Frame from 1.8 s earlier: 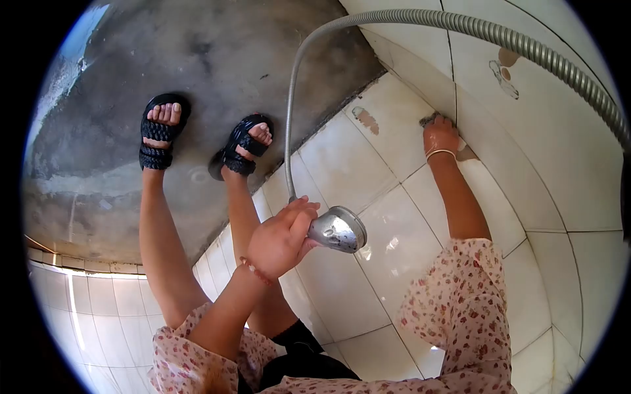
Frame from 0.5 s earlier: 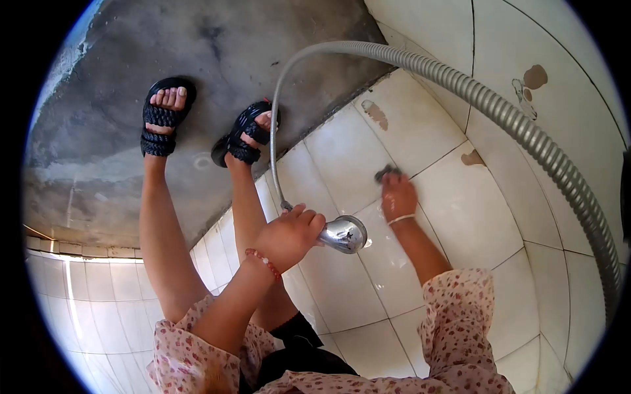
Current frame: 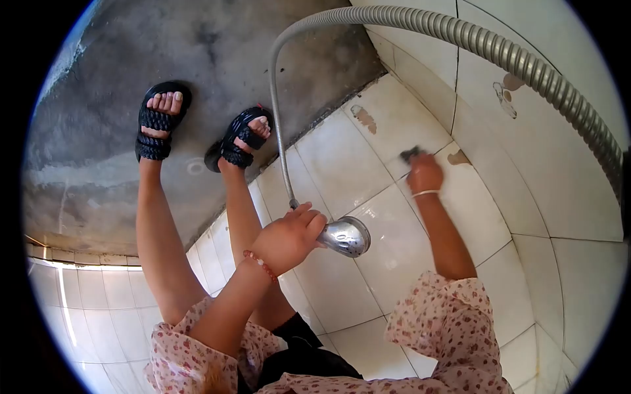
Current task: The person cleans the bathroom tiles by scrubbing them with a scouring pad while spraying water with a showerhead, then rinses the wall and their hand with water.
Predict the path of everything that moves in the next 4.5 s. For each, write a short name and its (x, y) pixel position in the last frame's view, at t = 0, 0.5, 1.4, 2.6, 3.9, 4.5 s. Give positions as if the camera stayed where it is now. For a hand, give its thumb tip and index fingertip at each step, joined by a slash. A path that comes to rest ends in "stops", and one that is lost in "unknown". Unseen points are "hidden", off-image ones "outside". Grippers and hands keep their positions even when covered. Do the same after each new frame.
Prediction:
chrome showerhead with hose: (345, 236) (346, 229) (348, 260) (316, 249) (297, 248) (305, 241)
gray steel scouring pad: (412, 155) (437, 138) (384, 170) (346, 191) (317, 191) (366, 149)
left hand: (320, 242)/(317, 223) (318, 233)/(323, 214) (321, 249)/(322, 239) (289, 239)/(289, 233) (276, 237)/(275, 234) (281, 230)/(282, 225)
right hand: (418, 162)/(418, 163) (426, 151)/(428, 151) (382, 181)/(384, 174) (349, 201)/(349, 200) (328, 193)/(328, 193) (360, 160)/(360, 162)

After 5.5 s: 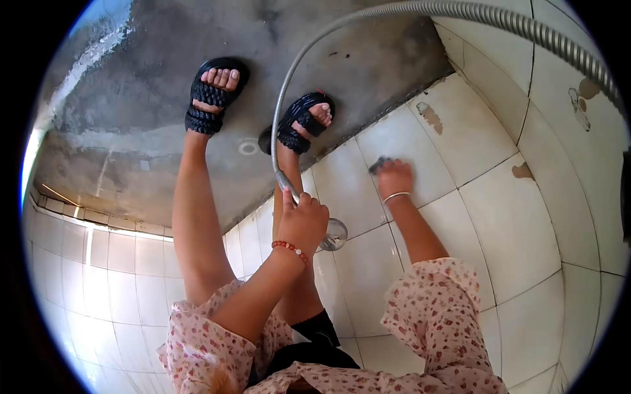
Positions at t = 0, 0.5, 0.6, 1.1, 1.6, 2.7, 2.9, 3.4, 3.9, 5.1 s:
chrome showerhead with hose: (333, 234) (330, 238) (330, 242) (333, 247) (332, 247) (323, 247) (324, 244) (342, 260) (346, 289) (292, 264)
gray steel scouring pad: (380, 165) (374, 172) (379, 166) (347, 206) (356, 201) (322, 211) (354, 168) (387, 170) (454, 189) (382, 183)
left hand: (314, 218)/(313, 214) (313, 224)/(311, 222) (313, 226)/(311, 225) (319, 229)/(317, 228) (318, 231)/(319, 227) (310, 232)/(306, 231) (308, 231)/(307, 229) (324, 241)/(329, 238) (325, 280)/(332, 273) (272, 264)/(277, 259)
right hand: (385, 169)/(388, 171) (372, 180)/(375, 182) (372, 180)/(373, 181) (359, 197)/(360, 198) (355, 206)/(359, 209) (327, 215)/(329, 206) (348, 185)/(353, 175) (382, 184)/(387, 173) (441, 202)/(446, 193) (375, 197)/(380, 185)

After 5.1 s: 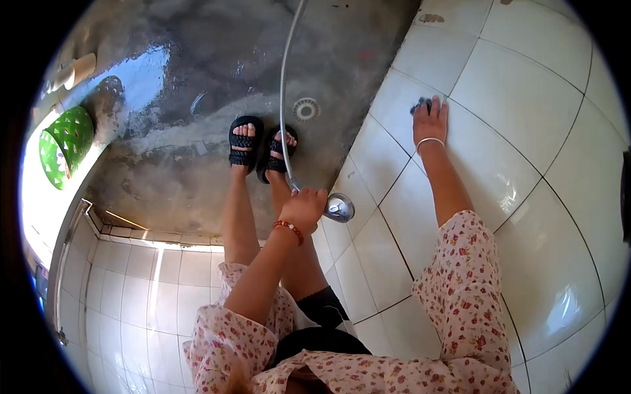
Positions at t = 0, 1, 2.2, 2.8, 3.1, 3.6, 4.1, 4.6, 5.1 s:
chrome showerhead with hose: (338, 207) (347, 182) (349, 167) (341, 171) (337, 171) (335, 180) (333, 164) (337, 165) (342, 163)
gray steel scouring pad: (421, 105) (374, 160) (412, 75) (393, 92) (366, 149) (359, 167) (366, 151) (384, 101) (412, 54)
left hand: (313, 208)/(318, 199) (327, 180)/(330, 171) (329, 169)/(330, 157) (317, 173)/(320, 164) (315, 171)/(318, 163) (312, 179)/(318, 171) (313, 166)/(318, 154) (314, 167)/(319, 157) (318, 166)/(324, 153)
right hand: (420, 122)/(421, 110) (377, 154)/(380, 150) (410, 88)/(411, 91) (391, 107)/(391, 108) (368, 148)/(371, 147) (361, 161)/(366, 161) (369, 144)/(374, 142) (382, 111)/(382, 110) (412, 66)/(411, 67)

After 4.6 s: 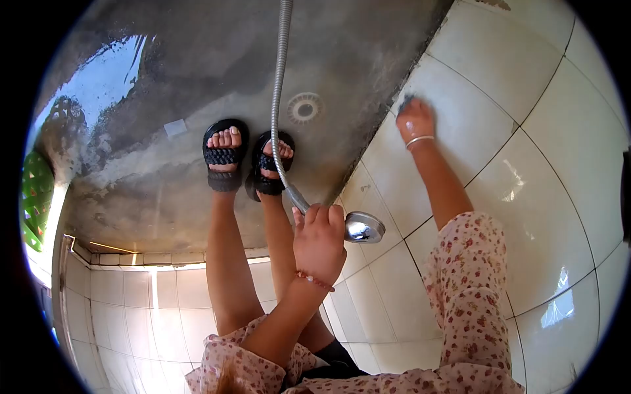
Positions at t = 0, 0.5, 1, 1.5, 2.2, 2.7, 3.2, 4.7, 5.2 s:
chrome showerhead with hose: (363, 228) (369, 225) (363, 219) (354, 224) (352, 220) (356, 219) (350, 225) (340, 253) (348, 284)
gray steel scouring pad: (407, 102) (457, 48) (388, 138) (375, 154) (372, 174) (375, 153) (394, 113) (365, 200) (361, 234)
left hand: (330, 229)/(337, 218) (335, 227)/(345, 214) (328, 225)/(335, 213) (326, 222)/(326, 214) (320, 221)/(324, 210) (325, 222)/(330, 209) (320, 228)/(325, 214) (319, 244)/(319, 242) (335, 270)/(338, 269)
right hand: (405, 117)/(404, 114) (455, 66)/(453, 66) (388, 147)/(389, 145) (376, 164)/(379, 160) (372, 170)/(378, 164) (374, 158)/(380, 149) (394, 127)/(395, 127) (366, 204)/(368, 199) (361, 239)/(362, 229)

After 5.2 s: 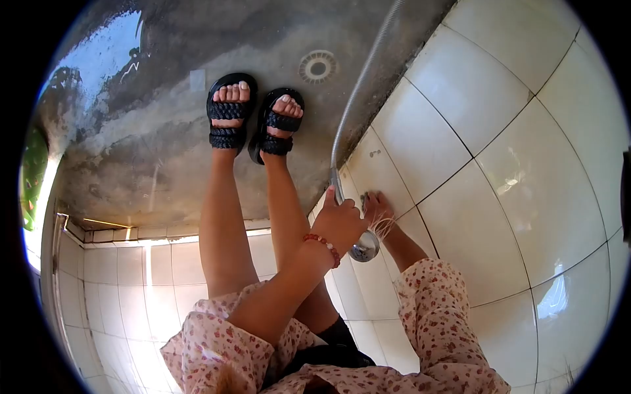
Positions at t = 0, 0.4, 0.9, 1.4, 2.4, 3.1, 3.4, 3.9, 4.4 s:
chrome showerhead with hose: (363, 245) (352, 269) (358, 294) (343, 299) (331, 291) (351, 293) (355, 299) (347, 289) (356, 296)
gray steel scouring pad: (368, 200) (424, 140) (446, 184) (417, 224) (435, 245) (418, 218) (415, 259) (425, 226) (470, 193)
left hand: (349, 229)/(351, 229) (334, 256)/(342, 253) (335, 283)/(347, 279) (317, 292)/(327, 286) (314, 282)/(322, 277) (331, 282)/(341, 279) (337, 288)/(345, 284) (328, 281)/(337, 276) (335, 285)/(344, 281)
right hand: (368, 205)/(369, 195) (418, 158)/(420, 153) (442, 195)/(444, 197) (419, 232)/(419, 231) (434, 255)/(433, 255) (422, 231)/(420, 230) (418, 266)/(417, 265) (433, 232)/(431, 230) (471, 204)/(472, 203)

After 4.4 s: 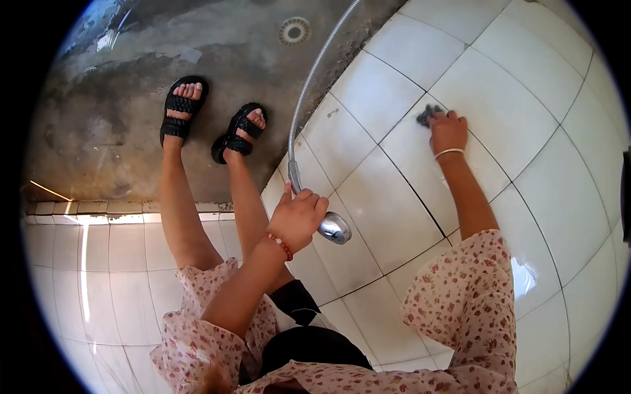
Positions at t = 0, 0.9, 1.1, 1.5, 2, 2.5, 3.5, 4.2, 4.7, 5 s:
chrome showerhead with hose: (333, 228) (316, 207) (314, 208) (320, 205) (318, 205) (308, 212) (292, 226) (291, 220) (293, 217) (293, 213)
gray steel scouring pad: (430, 115) (352, 149) (413, 87) (409, 103) (421, 86) (343, 150) (313, 177) (315, 158) (305, 191) (323, 158)
left hand: (306, 216)/(318, 207) (292, 202)/(301, 190) (291, 201)/(298, 191) (297, 197)/(305, 185) (295, 197)/(305, 186) (285, 204)/(295, 194) (281, 215)/(281, 215) (280, 210)/(279, 210) (281, 206)/(281, 205) (280, 203)/(281, 202)
right hand: (433, 125)/(433, 126) (358, 152)/(359, 142) (414, 100)/(415, 95) (413, 112)/(412, 110) (423, 97)/(422, 93) (347, 153)/(348, 150) (316, 179)/(317, 179) (317, 164)/(319, 164) (308, 188)/(309, 185) (324, 165)/(325, 166)

